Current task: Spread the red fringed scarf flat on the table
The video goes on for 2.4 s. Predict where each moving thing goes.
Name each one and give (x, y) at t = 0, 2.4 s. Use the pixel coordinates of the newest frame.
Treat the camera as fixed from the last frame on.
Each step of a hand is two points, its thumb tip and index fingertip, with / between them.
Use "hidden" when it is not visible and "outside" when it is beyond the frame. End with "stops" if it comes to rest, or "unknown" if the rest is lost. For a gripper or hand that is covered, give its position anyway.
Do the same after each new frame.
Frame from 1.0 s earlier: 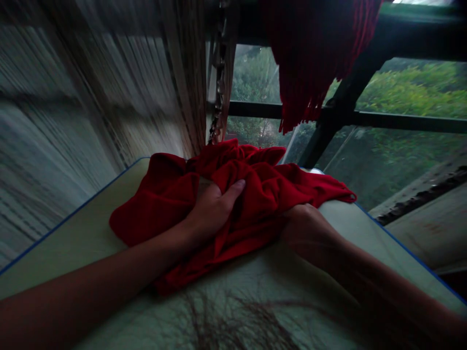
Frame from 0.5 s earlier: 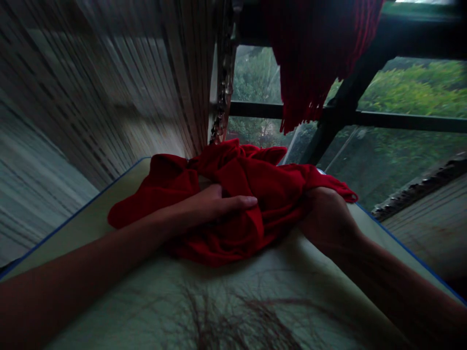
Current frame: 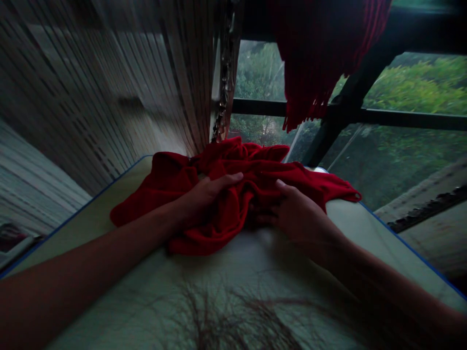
left hand: (248, 177)/(254, 182) (262, 185)/(262, 194)
right hand: (272, 179)/(262, 185) (269, 197)/(265, 183)

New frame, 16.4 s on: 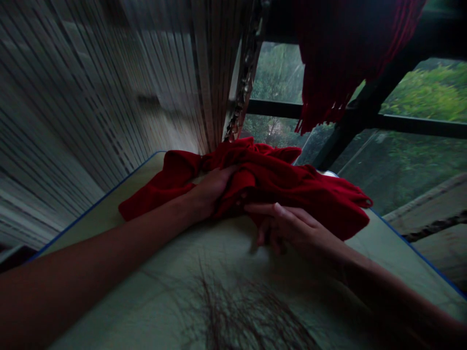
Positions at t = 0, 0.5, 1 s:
right hand: (266, 203)/(244, 211) (262, 205)/(269, 213) (265, 217)/(273, 220)

